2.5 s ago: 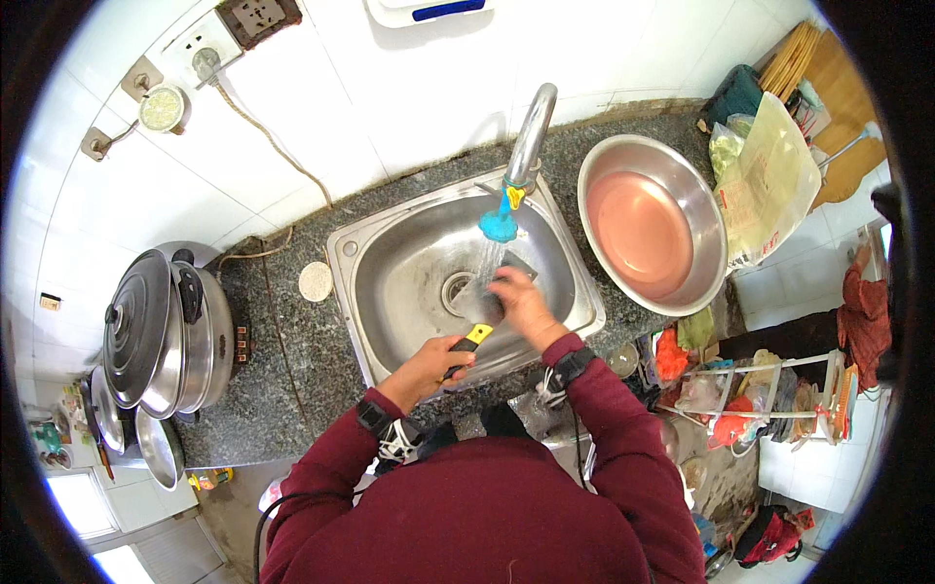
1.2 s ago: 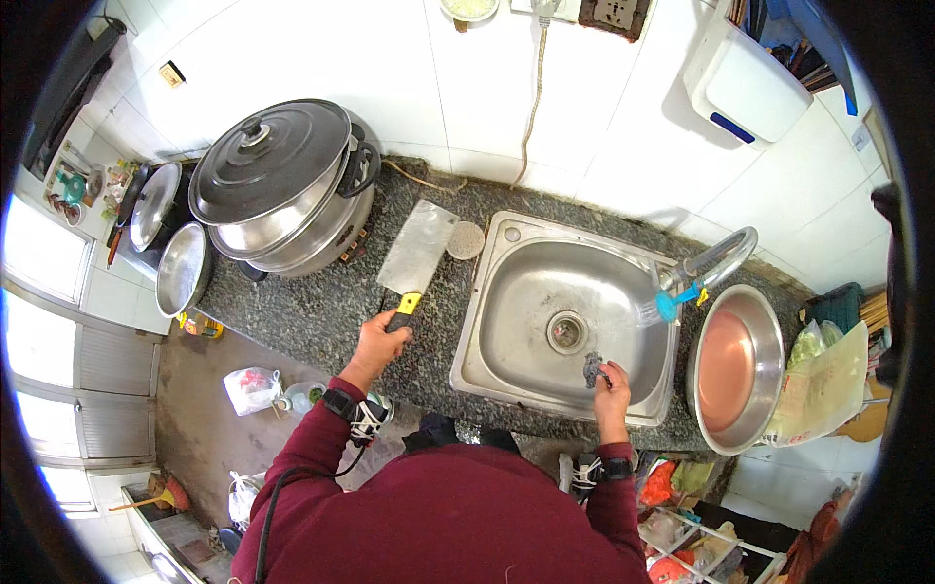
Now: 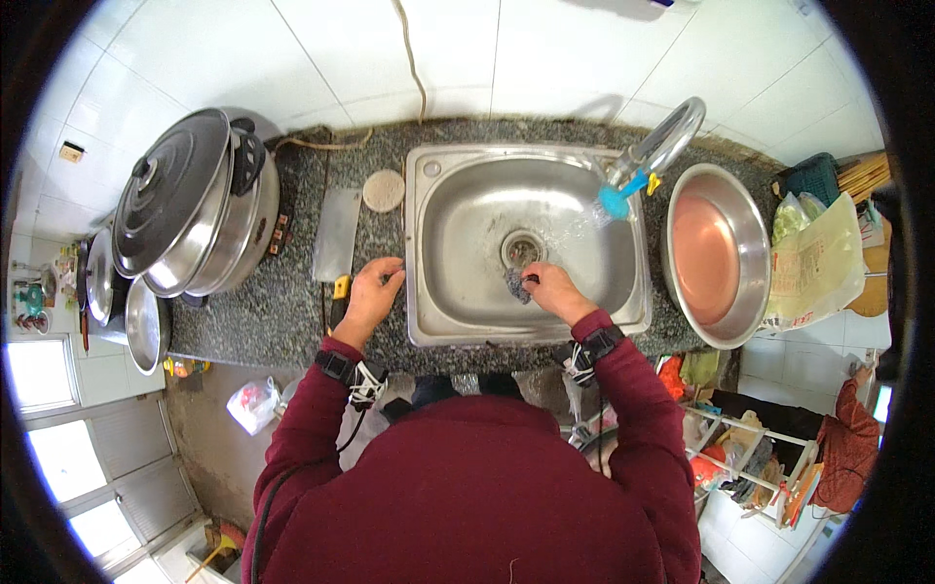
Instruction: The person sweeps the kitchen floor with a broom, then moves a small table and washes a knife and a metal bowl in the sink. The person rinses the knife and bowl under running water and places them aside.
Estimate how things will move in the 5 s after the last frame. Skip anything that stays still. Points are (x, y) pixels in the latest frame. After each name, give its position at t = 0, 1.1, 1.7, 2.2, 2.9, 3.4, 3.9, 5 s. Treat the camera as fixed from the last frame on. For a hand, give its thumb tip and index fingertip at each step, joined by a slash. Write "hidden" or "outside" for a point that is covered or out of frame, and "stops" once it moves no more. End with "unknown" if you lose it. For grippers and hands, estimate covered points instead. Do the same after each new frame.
steel wool scrubber: (517, 283) (541, 300) (602, 321) (543, 337) (439, 317) (408, 263) (447, 215) (505, 224)
left hand: (399, 275)/(395, 264) (412, 296)/(413, 289) (395, 297)/(397, 290) (385, 302)/(387, 295) (386, 314)/(387, 308) (375, 318)/(377, 312) (391, 324)/(387, 312) (392, 336)/(390, 312)
right hand: (530, 281)/(528, 275) (560, 311)/(559, 300) (596, 336)/(595, 324) (543, 363)/(541, 347) (460, 335)/(444, 323) (434, 283)/(422, 270) (449, 233)/(444, 218) (482, 233)/(486, 223)

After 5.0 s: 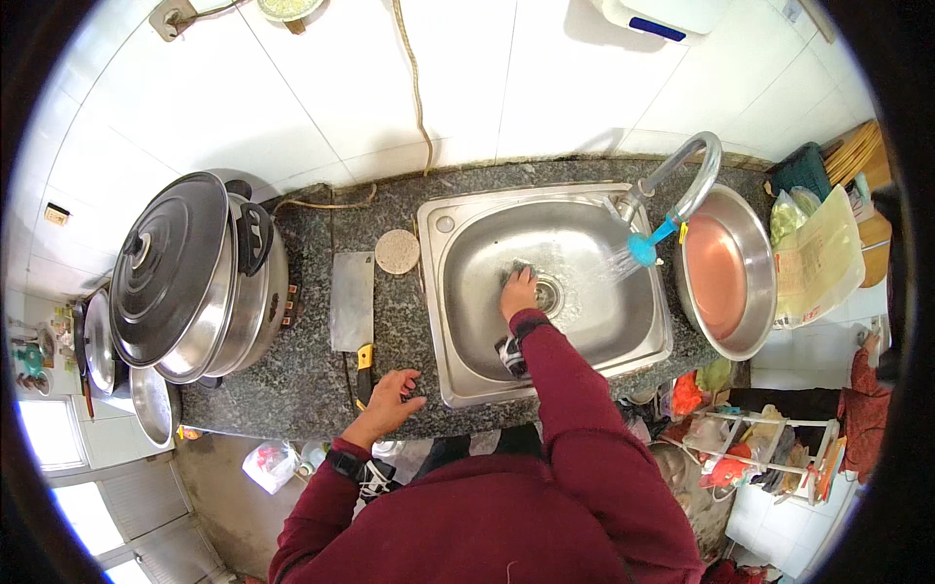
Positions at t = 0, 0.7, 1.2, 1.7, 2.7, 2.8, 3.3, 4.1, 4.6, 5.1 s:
steel wool scrubber: (519, 270) (481, 280) stops
large stainless steel bowl: (725, 272) (725, 272) (725, 272) (725, 272) (712, 283) (712, 285) (712, 333) (685, 353) (668, 346) (662, 333)
left hand: (423, 400)/(416, 375) (421, 380)/(419, 374) (612, 266)/(615, 269) (599, 258)/(607, 263) (605, 310)/(599, 302) (620, 316)/(614, 307) (660, 344)/(655, 324) (604, 392)/(605, 371) (588, 391)/(590, 378) (581, 381)/(583, 379)
right hand: (496, 281)/(498, 270) (572, 269)/(561, 265) (597, 272)/(593, 257) (588, 271)/(587, 259) (720, 356)/(719, 352) (721, 361)/(720, 357) (732, 405)/(733, 397) (745, 408)/(746, 391) (741, 389)/(740, 370) (743, 352)/(744, 327)

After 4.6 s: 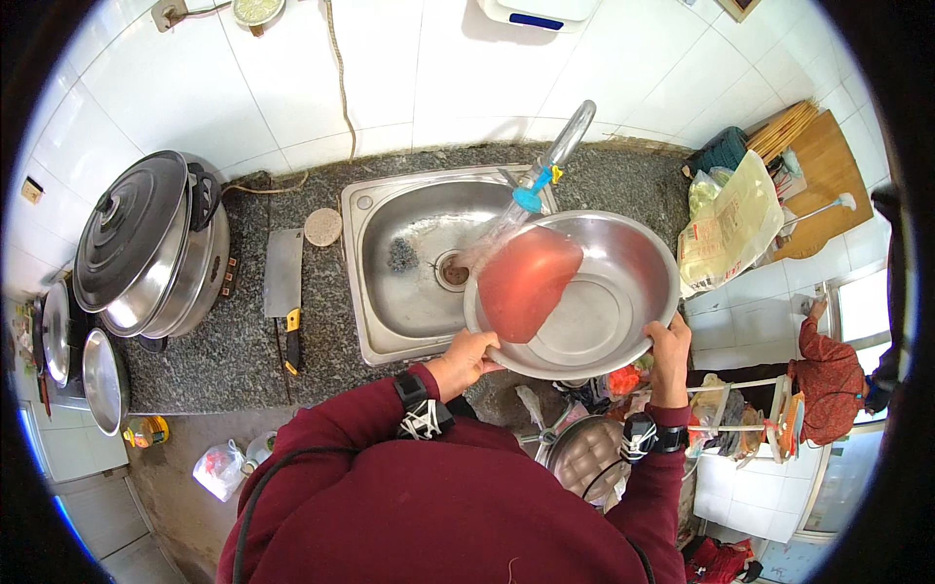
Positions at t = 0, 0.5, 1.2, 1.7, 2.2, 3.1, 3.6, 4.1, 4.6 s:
large stainless steel bowl: (573, 295) (561, 280) (555, 262) (538, 281) (472, 297) (437, 252) (447, 278) (446, 255) (439, 255)
left hand: (499, 342)/(502, 333) (491, 334)/(495, 334) (508, 350)/(524, 338) (463, 334)/(469, 334) (396, 320)/(398, 317) (358, 294)/(343, 265) (364, 303)/(361, 284) (376, 293)/(369, 275) (378, 296)/(372, 295)
right hand: (654, 327)/(650, 311) (641, 281)/(641, 262) (605, 243)/(626, 204) (633, 304)/(632, 288) (561, 346)/(556, 339) (498, 326)/(490, 326) (525, 335)/(515, 330) (515, 314)/(507, 306) (546, 301)/(547, 302)

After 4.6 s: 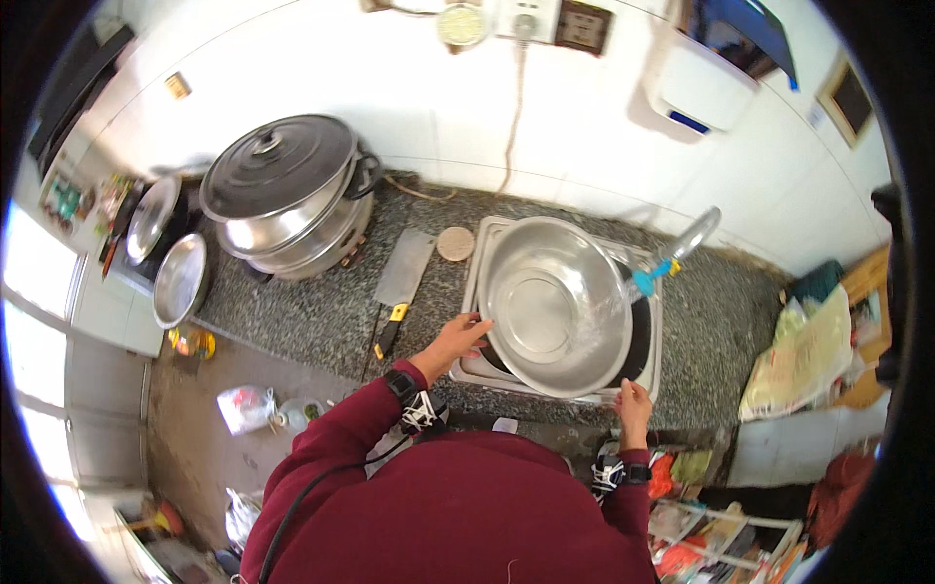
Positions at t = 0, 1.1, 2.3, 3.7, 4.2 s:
round beige sponge: (456, 244) (456, 244) (456, 244) (456, 244) (466, 215)
left hand: (489, 323)/(480, 320) (408, 357)/(411, 361) (422, 366)/(424, 364) (448, 260)/(446, 265) (449, 223)/(447, 223)
right hand: (625, 381)/(625, 383) (609, 362)/(614, 349) (632, 271)/(621, 257) (626, 395)/(630, 378) (609, 389)/(614, 372)

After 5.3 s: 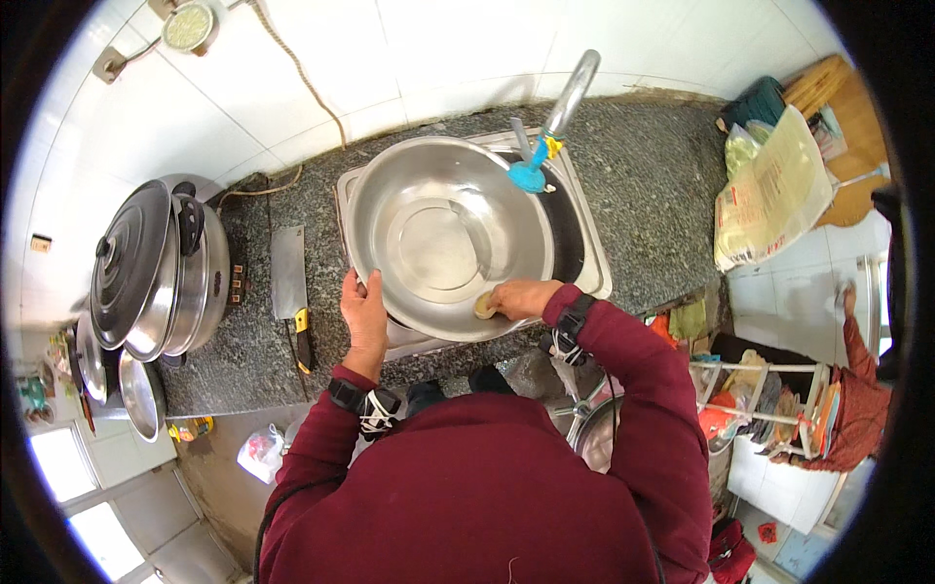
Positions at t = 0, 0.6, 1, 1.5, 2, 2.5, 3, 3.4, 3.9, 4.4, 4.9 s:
large stainless steel bowl: (450, 239) (453, 238) (454, 237) (444, 238) (440, 238) (435, 240) (434, 241) (427, 242) stops
round beige sponge: (486, 305) (482, 320) (538, 276) (523, 285) (530, 254) (522, 268) (519, 282) (507, 291) (507, 282) (502, 276) (500, 269)
left hand: (377, 273)/(369, 263) (377, 269)/(371, 254) (387, 273)/(376, 258) (382, 278)/(368, 253) (385, 291)/(363, 261) (386, 304)/(367, 272) (401, 317)/(375, 286) (396, 307)/(357, 279) (392, 304)/(360, 274) (381, 294)/(347, 263) (380, 290)/(343, 258)
right hand: (503, 307)/(495, 307) (483, 332)/(481, 325) (531, 296)/(530, 287) (516, 303)/(515, 294) (522, 279)/(520, 270) (516, 295)/(511, 280) (508, 296)/(508, 289) (500, 309)/(497, 301) (502, 303)/(495, 293) (496, 294)/(490, 285) (499, 294)/(492, 284)

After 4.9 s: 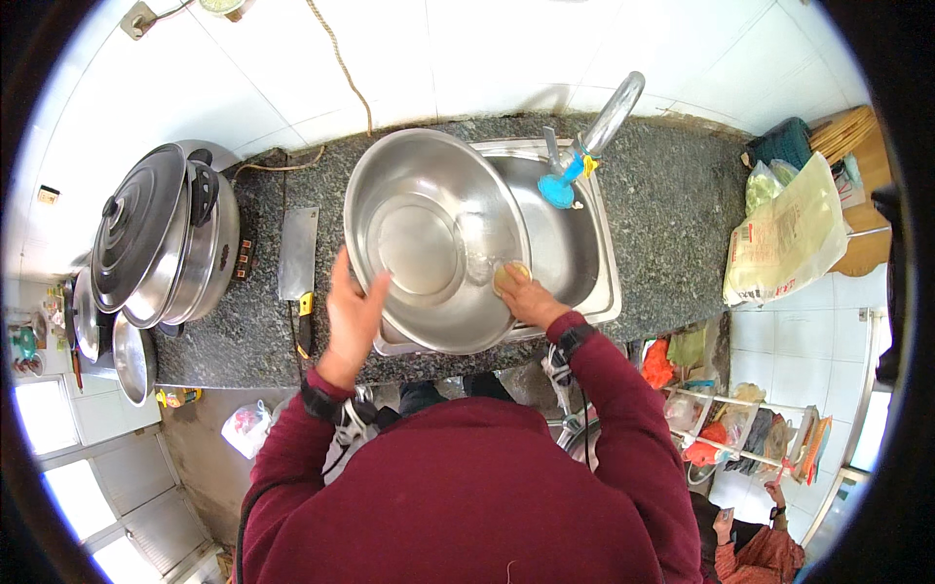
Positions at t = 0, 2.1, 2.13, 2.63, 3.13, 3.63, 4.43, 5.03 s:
large stainless steel bowl: (437, 241) (456, 237) stops
round beige sponge: (511, 276) (511, 242) (513, 243) (423, 169) (507, 199) (397, 253) (401, 200) (510, 200)
left hand: (393, 286)/(359, 248) (405, 301)/(376, 271) (405, 301)/(376, 271) (404, 300)/(380, 267) (405, 298)/(383, 268) (406, 300)/(386, 267) (407, 301)/(386, 269) (407, 295)/(381, 261)
right hand: (508, 301)/(502, 290) (510, 260)/(507, 250) (512, 260)/(509, 251) (426, 197)/(421, 175) (498, 200)/(502, 197) (391, 241)/(380, 248) (407, 187)/(400, 190) (511, 223)/(509, 218)

